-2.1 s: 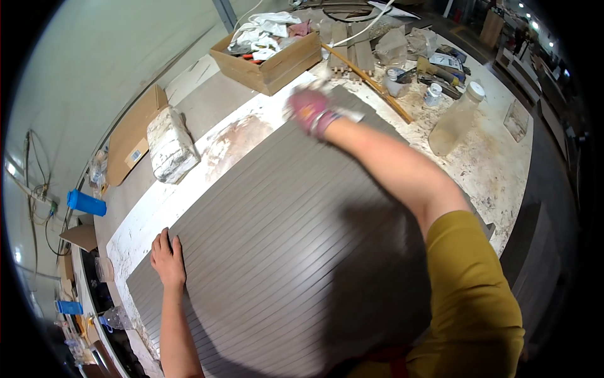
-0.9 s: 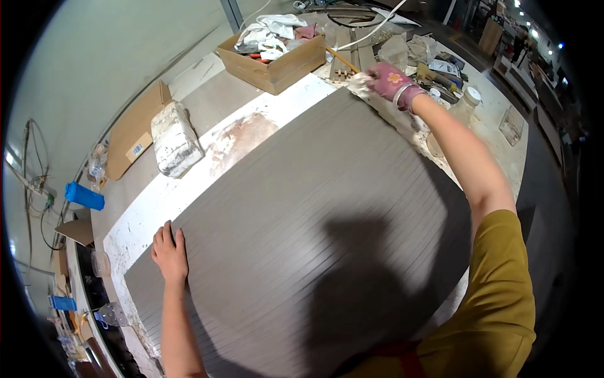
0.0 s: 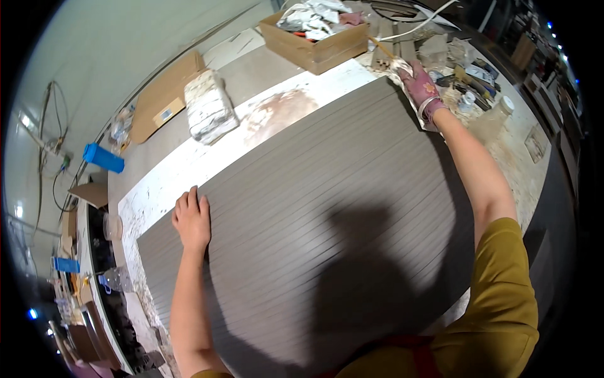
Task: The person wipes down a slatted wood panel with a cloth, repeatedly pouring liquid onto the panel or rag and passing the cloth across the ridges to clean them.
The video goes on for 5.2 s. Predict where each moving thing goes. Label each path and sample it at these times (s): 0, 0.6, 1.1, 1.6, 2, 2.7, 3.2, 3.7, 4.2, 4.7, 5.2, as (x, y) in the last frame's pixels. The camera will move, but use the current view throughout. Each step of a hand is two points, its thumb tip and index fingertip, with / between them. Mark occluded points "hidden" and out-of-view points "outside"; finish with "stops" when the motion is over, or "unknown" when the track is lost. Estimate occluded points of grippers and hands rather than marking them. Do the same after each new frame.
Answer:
stained white cloth: (404, 80) (302, 132) (202, 204) (294, 142) (175, 224) (157, 227) (174, 218) (340, 136) (177, 232) (203, 217) (269, 199)
left hand: (203, 200)/(193, 190) (170, 212)/(160, 198) (154, 232)/(150, 225) (155, 228)/(153, 221) (152, 231)/(146, 222) (132, 237)/(150, 228) (137, 237)/(154, 224) (138, 234)/(155, 222) (132, 257)/(150, 243) (139, 269)/(156, 255) (143, 292)/(161, 274)
right hand: (399, 69)/(406, 63) (284, 155)/(280, 143) (182, 225)/(177, 208) (276, 151)/(278, 134) (167, 252)/(156, 235) (149, 249)/(142, 235) (167, 237)/(160, 225) (330, 140)/(327, 127) (171, 266)/(159, 252) (198, 246)/(189, 231) (269, 215)/(251, 195)

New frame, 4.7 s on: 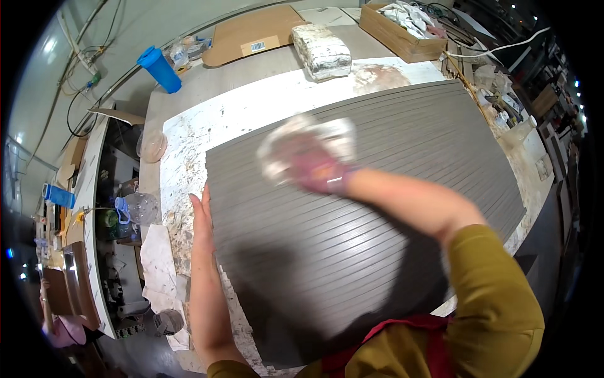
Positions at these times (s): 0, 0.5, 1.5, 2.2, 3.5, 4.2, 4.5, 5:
stained white cloth: (304, 144) (393, 134) (244, 227) (362, 214) (334, 307) (297, 283) (481, 178) (523, 201)
left hand: (190, 194)/(207, 185) (191, 224)/(216, 207) (188, 246)/(213, 225) (231, 342)/(213, 310) (284, 349)/(255, 341) (268, 349)/(247, 337) (242, 359)/(221, 349) (483, 230)/(477, 218)
right hand: (287, 174)/(276, 157) (386, 149)/(375, 128) (241, 268)/(221, 249) (362, 241)/(339, 226) (344, 335)/(314, 329) (287, 326)/(264, 311) (467, 186)/(464, 174) (533, 191)/(525, 185)

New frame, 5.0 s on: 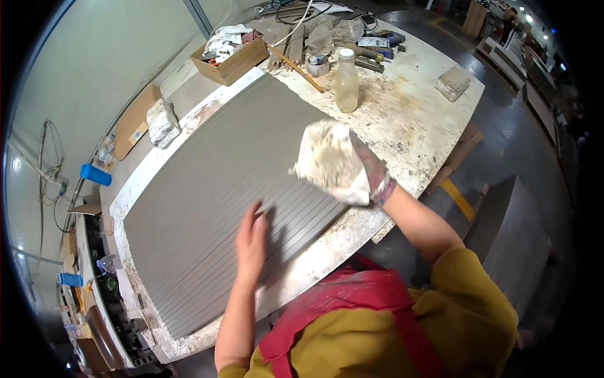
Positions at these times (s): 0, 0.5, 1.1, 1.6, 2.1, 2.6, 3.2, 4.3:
stained white cloth: (330, 161) (372, 162) (387, 91) (347, 57) (384, 122) (380, 132) (378, 129) (254, 173)
clear plastic bottle with white cap: (346, 85) (346, 85) (346, 85) (345, 87) (352, 94) (341, 83) (355, 94) (338, 84)
left hand: (259, 218)/(262, 207) (338, 144)/(338, 145) (310, 109)/(308, 106) (359, 99)/(347, 87) (344, 112)/(365, 91) (336, 89)/(353, 84) (350, 108)/(365, 89) (156, 332)/(145, 328)
right hand: (349, 138)/(322, 142) (394, 131)/(369, 133) (402, 80)/(381, 73) (350, 77)/(352, 51) (401, 109)/(388, 102) (396, 117)/(386, 111) (401, 111)/(388, 105) (268, 186)/(261, 173)

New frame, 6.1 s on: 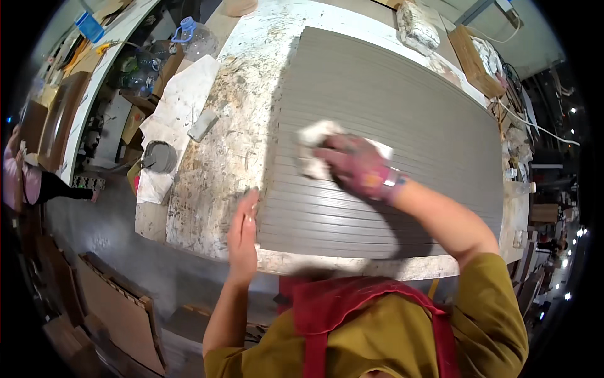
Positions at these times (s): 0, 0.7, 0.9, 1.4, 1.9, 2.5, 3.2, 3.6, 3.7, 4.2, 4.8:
stained white cloth: (326, 146) (353, 137) (297, 128) (298, 112) (331, 113) (342, 92) (315, 69) (367, 81) (325, 68) (299, 64) (294, 57)
left hand: (250, 214)/(252, 190) (263, 100)/(268, 89) (274, 84)/(277, 73) (276, 80)/(277, 73) (278, 81)/(279, 74) (278, 83)/(279, 74) (280, 88)/(285, 78) (279, 92)/(283, 78) (281, 90)/(284, 79) (283, 88)/(285, 80) (279, 94)/(282, 82)
right hand: (339, 165)/(326, 155) (356, 154)/(346, 148) (312, 146)/(300, 139) (309, 133)/(294, 123) (338, 133)/(327, 122) (349, 108)/(338, 99) (321, 87)/(314, 79) (367, 95)/(360, 90) (328, 86)/(323, 83) (298, 83)/(293, 79) (306, 75)/(299, 70)

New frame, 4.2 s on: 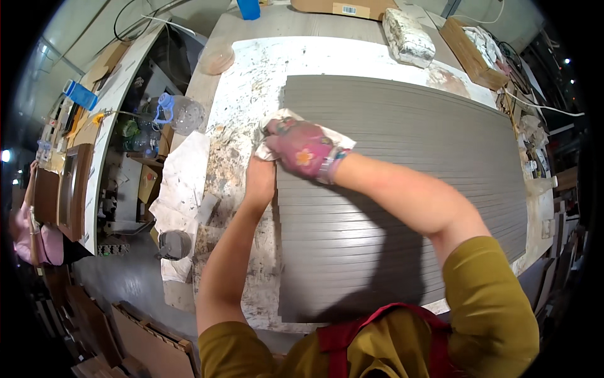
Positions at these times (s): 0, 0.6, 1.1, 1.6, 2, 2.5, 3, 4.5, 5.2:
stained white cloth: (281, 130) (275, 123) (314, 107) (305, 110) (349, 118) (334, 114) (428, 104) (312, 76) (462, 111)
left hand: (273, 155)/(274, 142) (271, 162)/(272, 146) (266, 158)/(270, 145) (269, 161)/(271, 144) (267, 161)/(270, 145) (266, 130)/(268, 114) (260, 109)/(259, 100) (270, 87)/(275, 85) (275, 86)/(281, 84)
right hand: (285, 152)/(279, 148) (292, 140)/(283, 136) (323, 120)/(317, 118) (312, 128)/(305, 124) (359, 134)/(348, 128) (339, 132)/(327, 128) (430, 118)/(423, 111) (319, 85)/(315, 86) (453, 114)/(449, 110)

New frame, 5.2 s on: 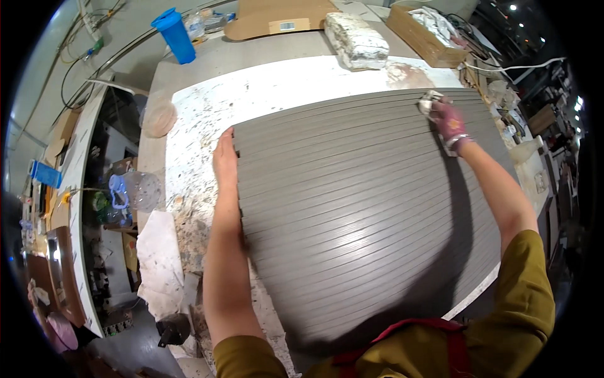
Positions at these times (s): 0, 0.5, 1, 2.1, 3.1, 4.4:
stained white cloth: (431, 104) (287, 120) (331, 120) (354, 147) (295, 156) (295, 135)
left hand: (225, 134)/(231, 128) (205, 139)/(214, 138) (261, 128)/(251, 120) (238, 135)/(223, 118) (245, 185)/(222, 173) (240, 168)/(234, 167)
right hand: (423, 111)/(418, 107) (285, 128)/(279, 127) (341, 138)/(333, 130) (365, 162)/(357, 160) (301, 174)/(292, 171) (296, 156)/(286, 155)

